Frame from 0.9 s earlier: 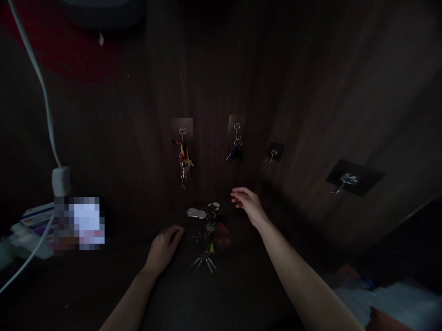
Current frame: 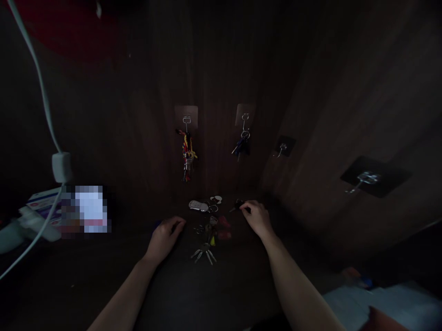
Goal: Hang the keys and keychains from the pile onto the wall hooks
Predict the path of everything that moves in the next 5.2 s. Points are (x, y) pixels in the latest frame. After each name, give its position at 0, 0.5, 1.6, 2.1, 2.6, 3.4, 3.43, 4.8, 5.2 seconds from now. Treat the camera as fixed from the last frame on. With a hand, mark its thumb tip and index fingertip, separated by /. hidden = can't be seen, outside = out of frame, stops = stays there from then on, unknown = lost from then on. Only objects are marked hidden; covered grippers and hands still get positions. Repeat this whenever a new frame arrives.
black-headed key: (237, 205) (249, 200) stops
keyring with a red tag: (222, 221) (222, 218) (241, 212) (247, 203) (255, 197) (249, 139) (249, 139) (244, 155) (244, 155)
left hand: (183, 223)/(186, 226) (183, 222)/(186, 225) (184, 223)/(187, 225) (184, 223)/(186, 225) (183, 223)/(186, 225) (183, 222)/(186, 225) (183, 222)/(186, 225) (181, 222)/(184, 222) (175, 220)/(178, 220)
right hand: (244, 209)/(240, 210) (219, 217)/(217, 216) (236, 212)/(237, 215) (252, 194)/(247, 196) (263, 182)/(261, 180) (248, 130)/(250, 123) (248, 131)/(250, 124) (229, 207)/(226, 205) (218, 230)/(216, 229)

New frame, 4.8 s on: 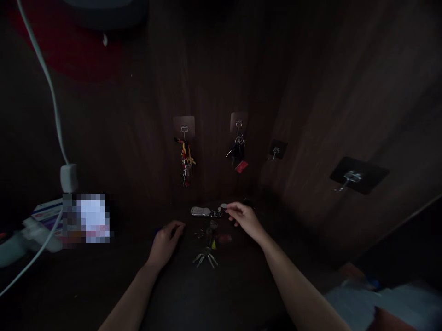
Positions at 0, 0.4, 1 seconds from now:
keys with a reddish-brown fob: (224, 238) (224, 234) (233, 220)
left hand: (183, 226)/(185, 227) (176, 225)/(179, 225) (208, 252)/(212, 242)
right hand: (228, 210)/(225, 209) (219, 234)/(216, 232) (232, 225)/(230, 223)

